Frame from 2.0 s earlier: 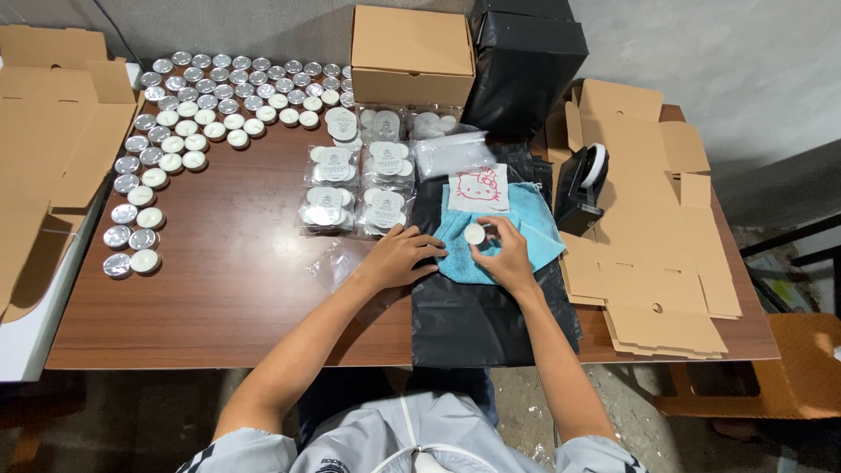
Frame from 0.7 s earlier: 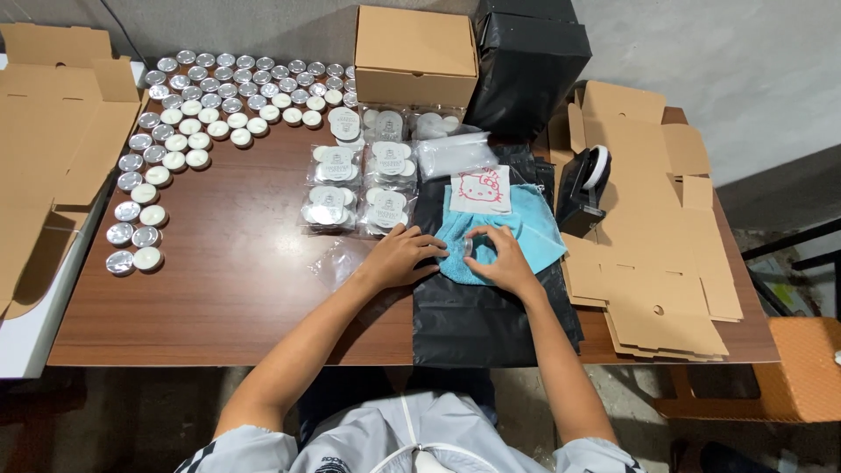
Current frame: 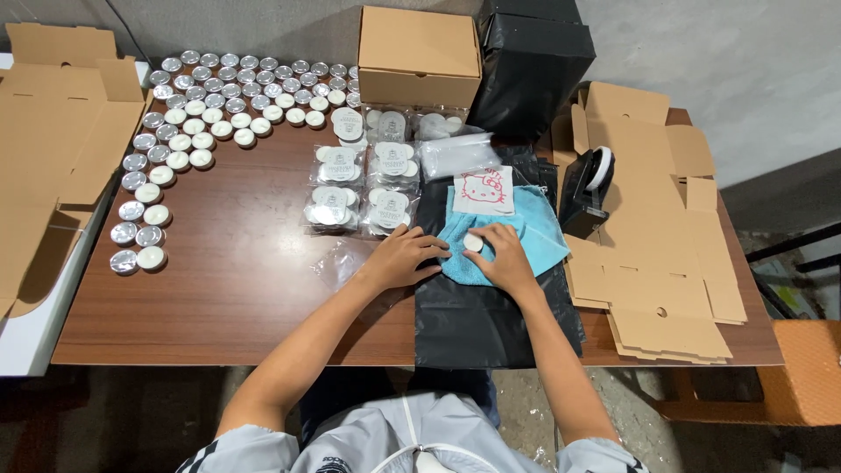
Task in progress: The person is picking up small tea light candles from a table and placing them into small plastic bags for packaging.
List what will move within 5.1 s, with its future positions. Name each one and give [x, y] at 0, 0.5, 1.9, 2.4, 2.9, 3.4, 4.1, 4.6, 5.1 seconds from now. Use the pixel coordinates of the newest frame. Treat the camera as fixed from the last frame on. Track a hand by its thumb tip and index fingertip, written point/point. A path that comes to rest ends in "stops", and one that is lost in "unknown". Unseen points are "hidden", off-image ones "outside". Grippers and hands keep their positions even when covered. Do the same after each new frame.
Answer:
white tea light candle: [473, 242] [477, 235] [387, 300] [379, 290] [370, 272] [354, 259] [356, 261] [364, 261] [364, 261]
small clear plastic bag: [344, 265] [344, 265] [350, 269] [356, 273] [345, 270] [346, 269] [346, 283] stops
left hand: [441, 268]/[443, 257] [417, 300]/[400, 274] [357, 300]/[359, 292] [362, 302]/[362, 291] [360, 304]/[363, 296] [359, 308]/[363, 303] [361, 324]/[357, 319] [351, 320]/[346, 304] [264, 153]/[250, 131]
right hand: [466, 251]/[468, 231] [471, 246]/[475, 224] [389, 313]/[379, 292] [378, 302]/[382, 287] [378, 290]/[374, 283] [368, 315]/[375, 293] [360, 284]/[351, 274] [378, 291]/[372, 265] [459, 250]/[458, 236]

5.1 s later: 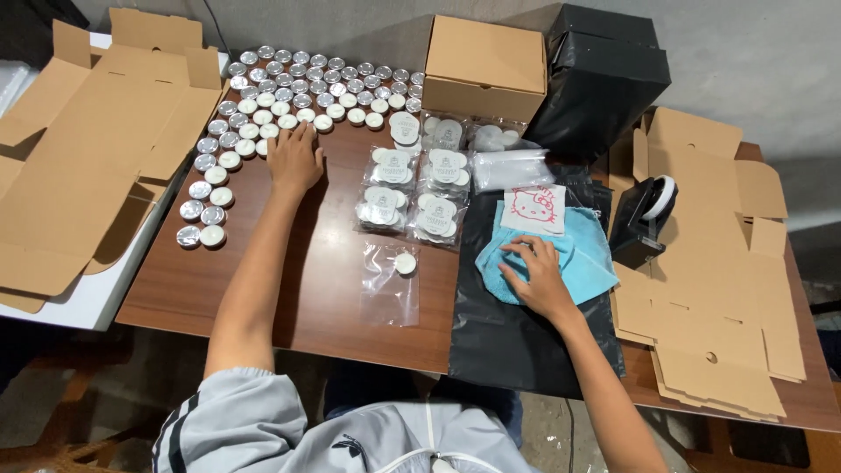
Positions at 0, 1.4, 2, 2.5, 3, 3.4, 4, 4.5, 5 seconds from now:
white tea light candle: [305, 129] [500, 270] [517, 259] [518, 264] [521, 265] [517, 263] [519, 273] [521, 260] [523, 265]
left hand: [321, 148]/[312, 126] [487, 289]/[489, 251] [495, 286]/[494, 258] stops
right hand: [500, 265]/[501, 251] [493, 280]/[498, 257] [511, 269]/[517, 254] [514, 277]/[518, 252] [513, 272]/[513, 265] [508, 272]/[513, 254] [510, 274]/[507, 263] [511, 268]/[516, 250] [516, 268]/[518, 258]

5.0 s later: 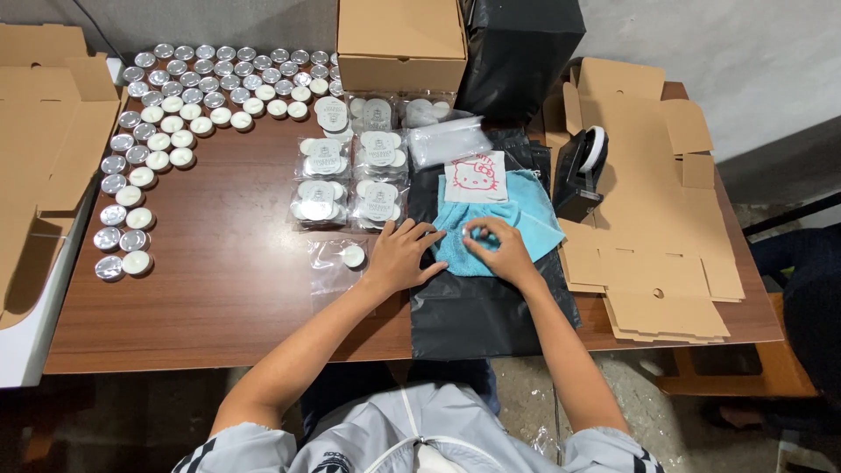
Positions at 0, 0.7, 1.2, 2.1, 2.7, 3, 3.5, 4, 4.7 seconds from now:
white tea light candle: [468, 236] [462, 246] [468, 236] [383, 300] [371, 290] [372, 287] [374, 282] [353, 296] [336, 274]
left hand: [445, 262]/[443, 234] [446, 262]/[443, 235] [445, 263]/[442, 235] [333, 320]/[326, 310] [335, 305]/[330, 305] [323, 305]/[327, 292] [325, 299]/[325, 294] [338, 301]/[339, 295] [334, 302]/[337, 299]
right hand: [466, 240]/[466, 230] [456, 254]/[457, 234] [470, 240]/[461, 225] [387, 315]/[372, 285] [371, 302]/[360, 273] [371, 301]/[360, 272] [373, 297]/[363, 268] [358, 306]/[359, 294] [347, 315]/[353, 287]

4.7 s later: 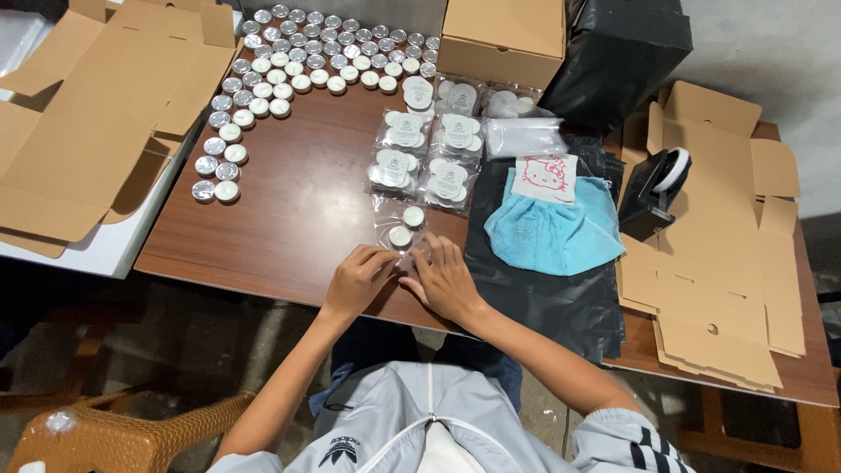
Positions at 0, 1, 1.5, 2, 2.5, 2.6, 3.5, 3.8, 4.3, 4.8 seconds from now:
white tea light candle: [399, 236] [389, 214] stops
white tea light candle: [279, 108] [279, 108] [279, 108] [279, 108] [280, 105] [280, 106] [316, 134] [509, 228] [519, 231] [526, 232]
left hand: [392, 261]/[396, 259] [391, 259]/[395, 258] [389, 260]/[386, 257] [383, 240]/[385, 218] [304, 122]/[291, 99] [306, 125]/[292, 103] [328, 143]/[314, 129] [507, 243]/[513, 212] [509, 249]/[504, 214] [509, 247]/[505, 213]
right hand: [400, 277]/[412, 252] [392, 277]/[403, 239] [390, 297]/[399, 258] [415, 248]/[410, 229] [458, 234]/[455, 219] [476, 231]/[473, 217] [552, 211]/[554, 201] [552, 216]/[556, 202] [515, 237]/[517, 222] [519, 239]/[523, 223]

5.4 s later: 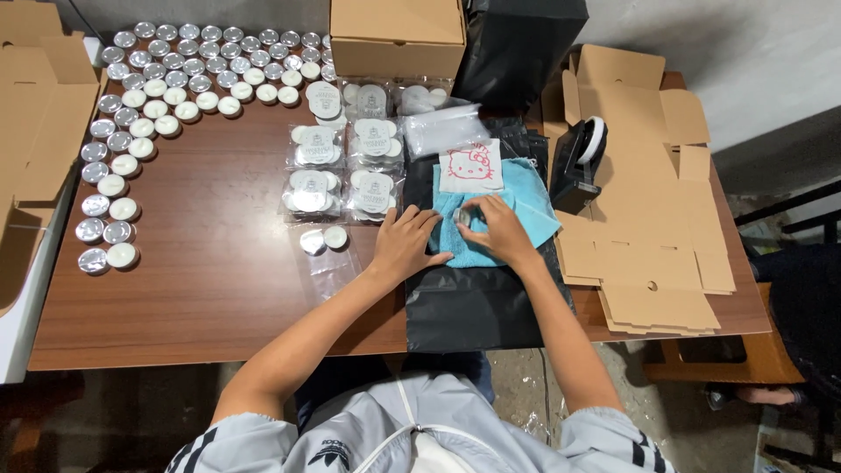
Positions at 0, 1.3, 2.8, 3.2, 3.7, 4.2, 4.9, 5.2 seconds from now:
right hand: [459, 227]/[462, 207] [458, 235]/[459, 212] [453, 236]/[454, 218] [457, 245]/[458, 225] [454, 239]/[454, 219] [454, 248]/[453, 225] [460, 242]/[454, 217] [473, 237]/[465, 210]

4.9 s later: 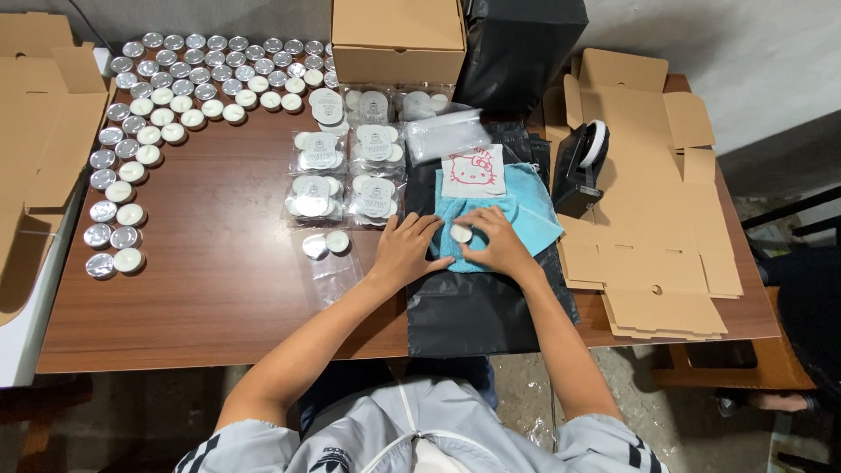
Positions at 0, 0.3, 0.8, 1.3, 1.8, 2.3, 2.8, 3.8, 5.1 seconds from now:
white tea light candle: [461, 233] [469, 229] [472, 222] [461, 229] [460, 238] [454, 241] [345, 307] [346, 258] [342, 260]
white tea light candle: [131, 172] [131, 172] [131, 172] [131, 172] [131, 172] [131, 172] [131, 172] [131, 172] [190, 182]
left hand: [452, 256]/[441, 223] [453, 255]/[440, 223] [453, 256]/[441, 222] [452, 256]/[441, 223] [453, 256]/[440, 222] [354, 313]/[338, 267] [321, 298]/[314, 291] [321, 295]/[319, 293] [209, 197]/[180, 177]
right hand: [461, 246]/[455, 222] [474, 241]/[466, 214] [466, 236]/[472, 213] [459, 243]/[460, 217] [455, 249]/[452, 231] [449, 254]/[450, 225] [341, 325]/[342, 310] [331, 315]/[340, 275] [446, 221]/[449, 219]

